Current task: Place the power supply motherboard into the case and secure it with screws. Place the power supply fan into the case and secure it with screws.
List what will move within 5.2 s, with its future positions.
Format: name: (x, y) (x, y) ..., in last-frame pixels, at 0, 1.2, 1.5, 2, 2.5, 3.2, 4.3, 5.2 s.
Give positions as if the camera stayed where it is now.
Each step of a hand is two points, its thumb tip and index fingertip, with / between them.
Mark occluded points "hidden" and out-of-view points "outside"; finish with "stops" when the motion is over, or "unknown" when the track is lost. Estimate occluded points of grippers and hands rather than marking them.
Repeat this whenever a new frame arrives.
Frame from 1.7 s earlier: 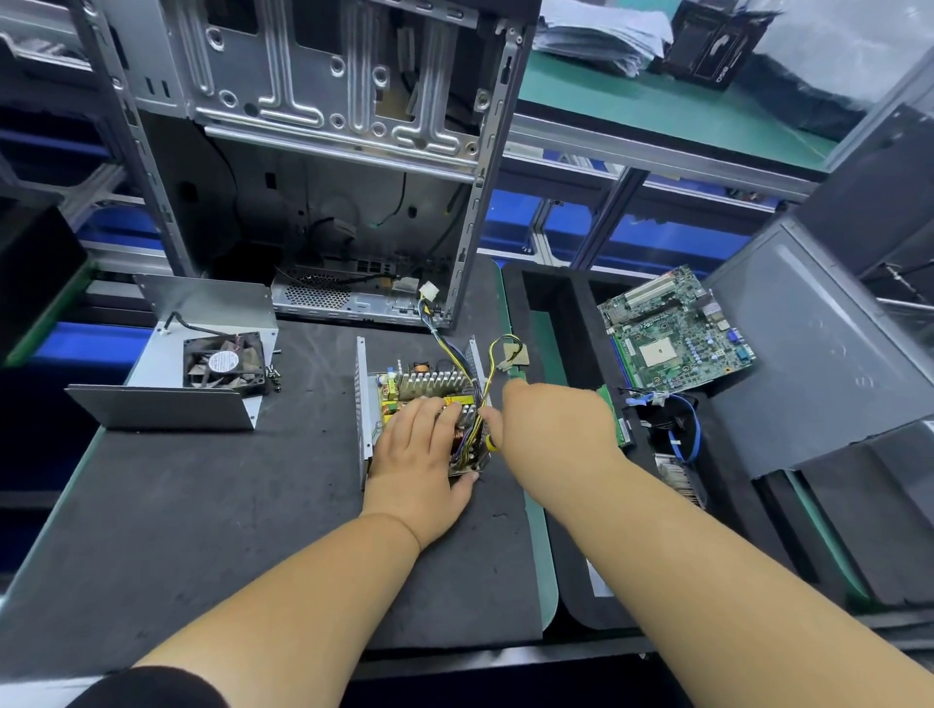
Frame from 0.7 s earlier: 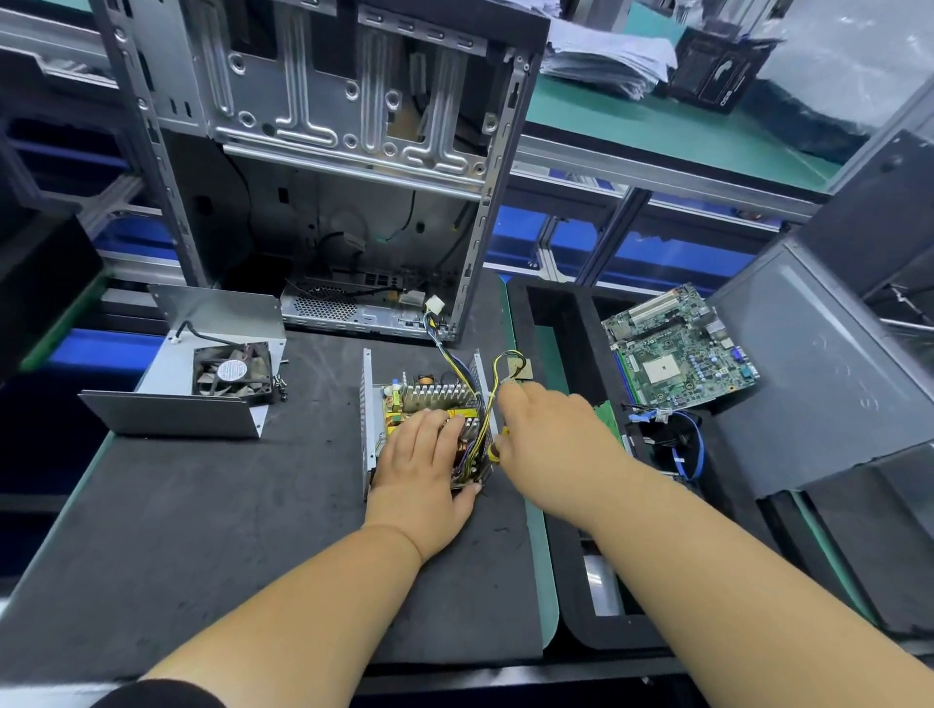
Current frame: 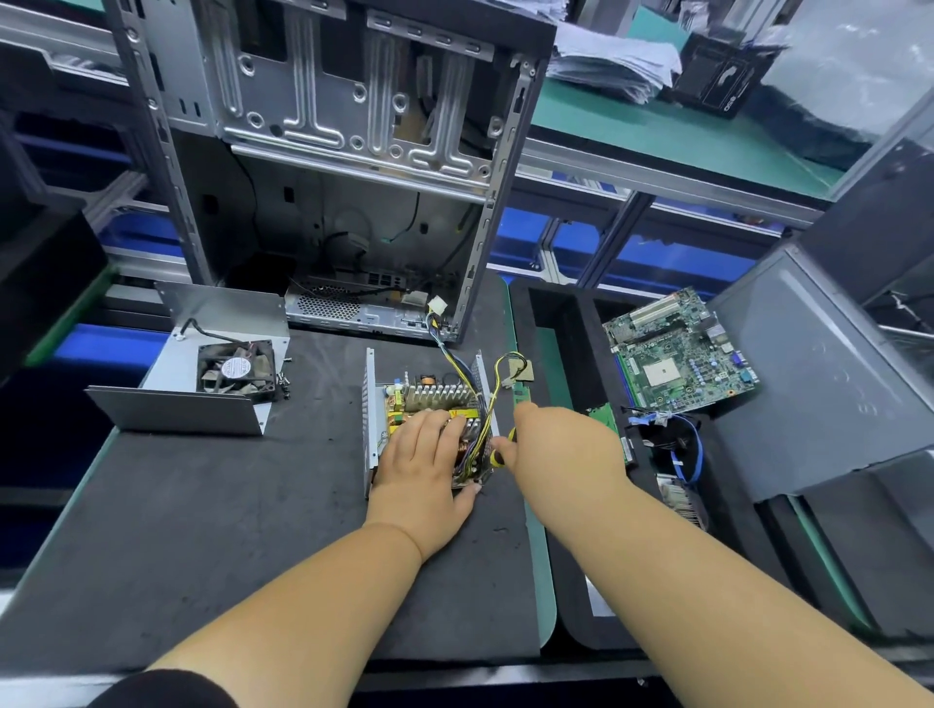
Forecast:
open power supply with circuit board and wires: (426, 415) (426, 415) (426, 415) (426, 415) (426, 415) (426, 415) (426, 415) (437, 433)
yellow and black screwdriver: (499, 455) (500, 459) (499, 460) (497, 463) (574, 445) (606, 430) (538, 507) (530, 510)
left hand: (470, 489)/(449, 421) (462, 489)/(451, 422) (463, 493)/(451, 425) (460, 490)/(457, 421) (456, 531)/(471, 494) (472, 514)/(485, 469) (342, 392)/(335, 359) (290, 356)/(307, 337)
right hand: (493, 429)/(525, 429) (515, 443)/(523, 428) (514, 449)/(511, 435) (509, 449)/(520, 435) (575, 432)/(591, 433) (616, 435)/(598, 435) (543, 489)/(555, 478) (482, 379)/(512, 370)

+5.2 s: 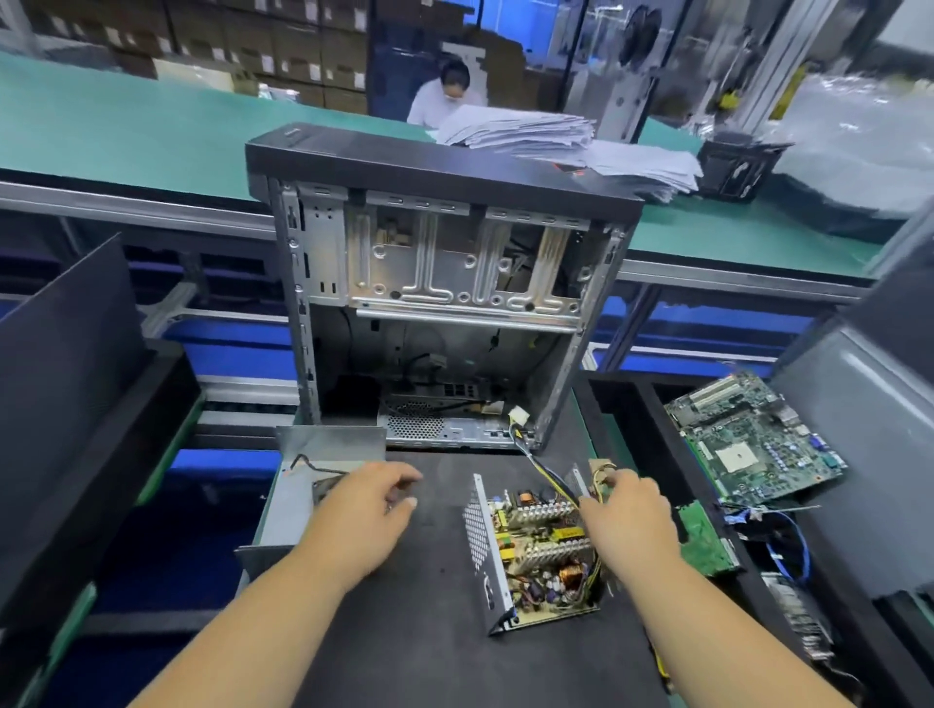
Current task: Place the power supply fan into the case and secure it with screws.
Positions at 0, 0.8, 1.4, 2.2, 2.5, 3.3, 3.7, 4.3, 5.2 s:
open power supply with circuit board and wires: (540, 552) (536, 576) (540, 574) (539, 582) (541, 575) (528, 550) (528, 546) (528, 551) (531, 596)
left hand: (410, 496)/(424, 475) (454, 569)/(473, 544) (437, 554)/(458, 536) (497, 524)/(506, 483) (482, 497)/(496, 485) (469, 464)/(475, 461) (476, 444)/(485, 460) (484, 461)/(492, 478) (466, 521)/(489, 546)
right hand: (586, 498)/(611, 483) (582, 515)/(558, 478) (560, 499)/(533, 475) (543, 490)/(519, 467) (603, 532)/(580, 494) (596, 493)/(561, 486) (581, 494)/(548, 476) (577, 507)/(547, 477) (530, 531)/(510, 481)

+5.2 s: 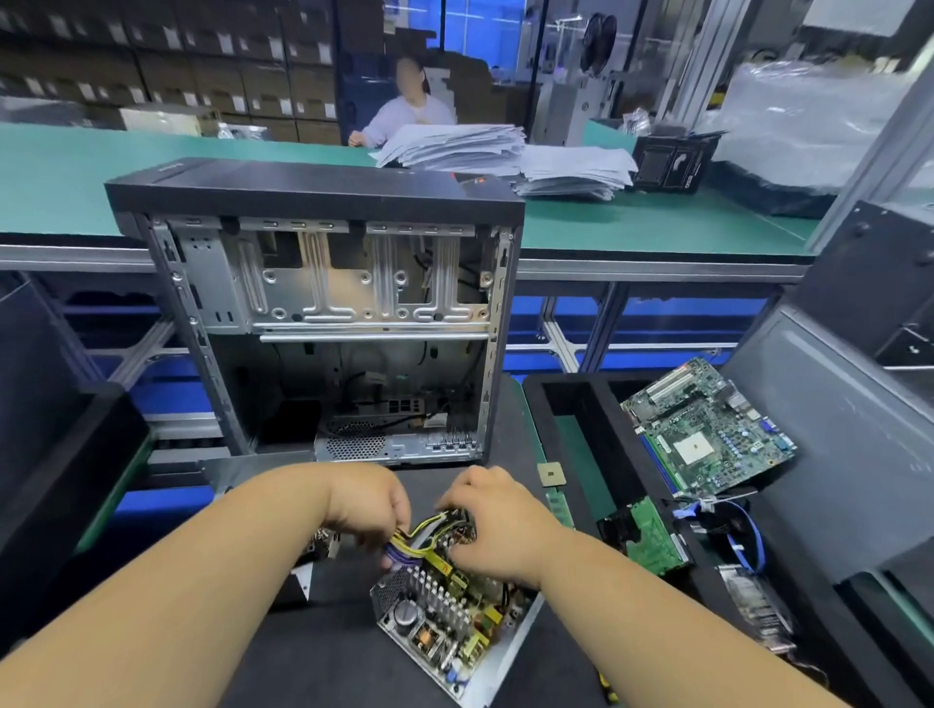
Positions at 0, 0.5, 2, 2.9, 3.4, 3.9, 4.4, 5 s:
open power supply with circuit board and wires: (454, 613) (457, 610) (450, 588) (449, 575) stops
yellow and black screwdriver: (607, 686) (607, 686) (607, 686) (589, 634) (587, 581) (437, 438) (409, 412) (415, 422)
black cooling fan: (321, 545) (321, 545) (321, 545) (321, 545) (321, 545) (292, 537) (284, 526) hidden
left hand: (377, 541)/(398, 565) (423, 472)/(429, 470) (428, 474)/(412, 495) (391, 477)/(383, 506) (321, 464)/(325, 486) (292, 517)/(291, 513) (304, 568)/(292, 502) (321, 532)/(331, 524)
right hand: (451, 545)/(435, 495) (448, 511)/(467, 516) (499, 464)/(483, 466) (565, 591)/(590, 565) (579, 521)/(570, 522) (445, 442)/(425, 441) (432, 418)/(409, 414) (439, 428)/(425, 425)

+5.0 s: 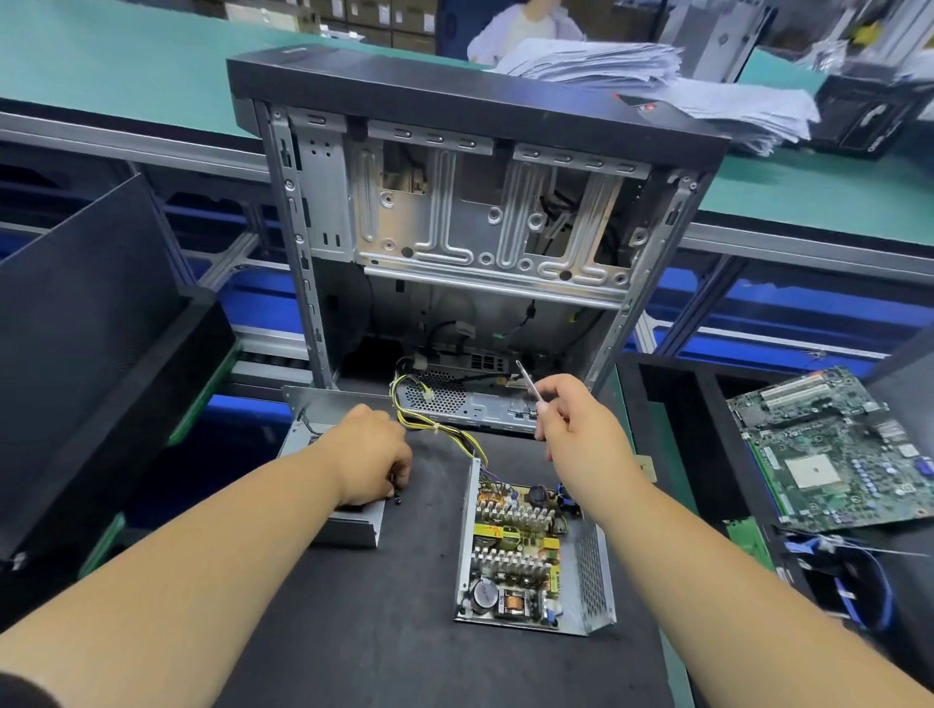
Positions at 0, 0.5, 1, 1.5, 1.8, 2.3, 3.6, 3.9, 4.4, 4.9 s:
open power supply with circuit board and wires: (528, 552) (528, 552) (528, 552) (528, 552) (528, 552) (528, 552) (528, 552) (528, 552) (528, 560) (569, 579)
yellow and black screwdriver: (541, 403) (556, 419) (569, 419) (543, 423) (527, 426) (487, 419) (516, 421) (584, 429) (793, 467) (876, 489)
small screw: hidden (399, 495) (413, 430) (429, 426) (433, 416) (428, 423) (452, 423) (478, 425) (608, 459) (676, 478)
left hand: (396, 482)/(405, 476) (404, 486)/(408, 477) (409, 440)/(410, 438) (425, 411)/(430, 407) (423, 410)/(434, 406) (421, 416)/(421, 409) (443, 427)/(452, 421) (464, 410)/(485, 402) (473, 515)/(466, 513) (519, 490)/(487, 479)
right hand: (541, 403)/(529, 398) (551, 416)/(545, 413) (563, 423)/(546, 393) (557, 428)/(560, 418) (550, 423)/(559, 402) (536, 392)/(540, 382) (562, 398)/(574, 365) (608, 390)/(620, 379) (717, 420)/(730, 412) (762, 431)/(780, 423)

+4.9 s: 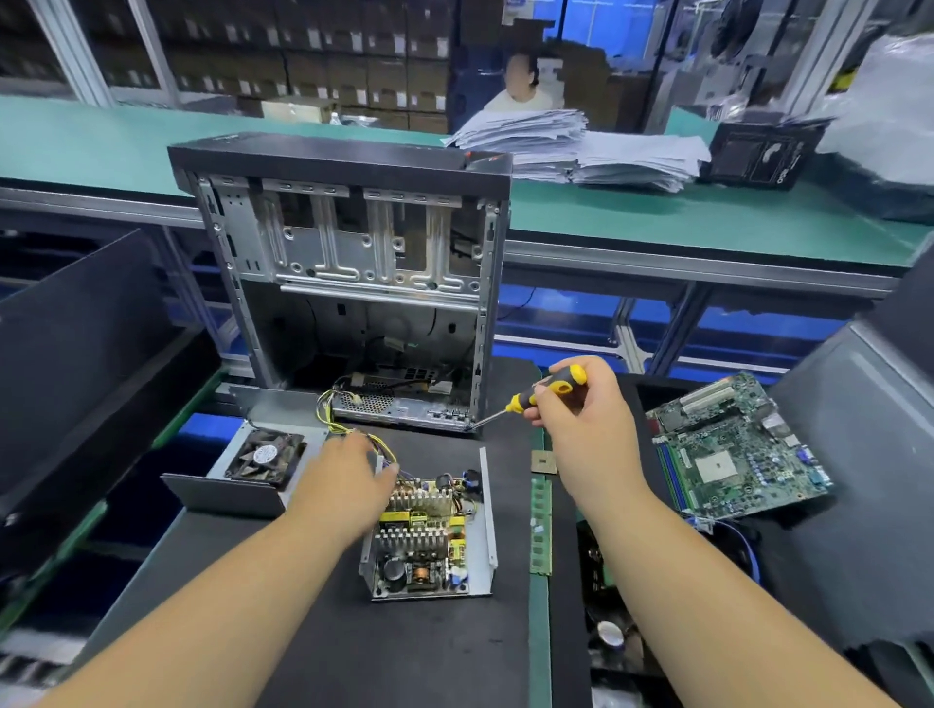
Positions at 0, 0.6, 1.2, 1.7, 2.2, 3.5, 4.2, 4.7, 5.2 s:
yellow and black screwdriver: (531, 397) (509, 422) (492, 422) (475, 434) (477, 438) (471, 444) (471, 447) (468, 451) (467, 475)
small screw: (474, 426) (469, 446) (453, 451) hidden hidden hidden hidden hidden hidden
left hand: (392, 459)/(371, 452) (474, 489)/(459, 482) (476, 472)/(456, 467) (469, 466)/(443, 465) (464, 458)/(467, 465) (472, 466)/(449, 465) (475, 467)/(464, 482) (470, 468)/(455, 478) (470, 468)/(449, 469)
right hand: (544, 389)/(549, 380) (516, 420)/(518, 403) (496, 418)/(499, 404) (476, 434)/(478, 416) (474, 444)/(474, 428) (469, 448)/(471, 433) (468, 454)/(468, 440) (466, 461)/(462, 446) (476, 464)/(472, 455)

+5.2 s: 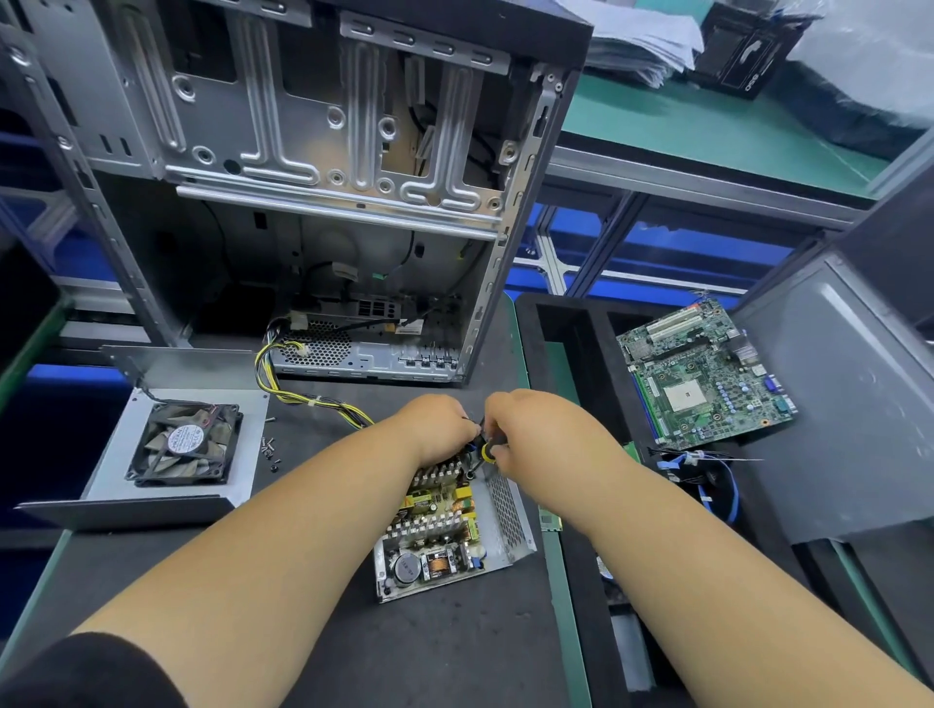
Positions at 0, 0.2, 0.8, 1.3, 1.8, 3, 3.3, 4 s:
right hand: (499, 435)/(491, 424) (492, 422)/(500, 421) (502, 406)/(513, 411) (499, 412)/(505, 399) (480, 402)/(495, 414) (500, 416)/(508, 424) (487, 413)/(509, 416) (486, 409)/(503, 411)

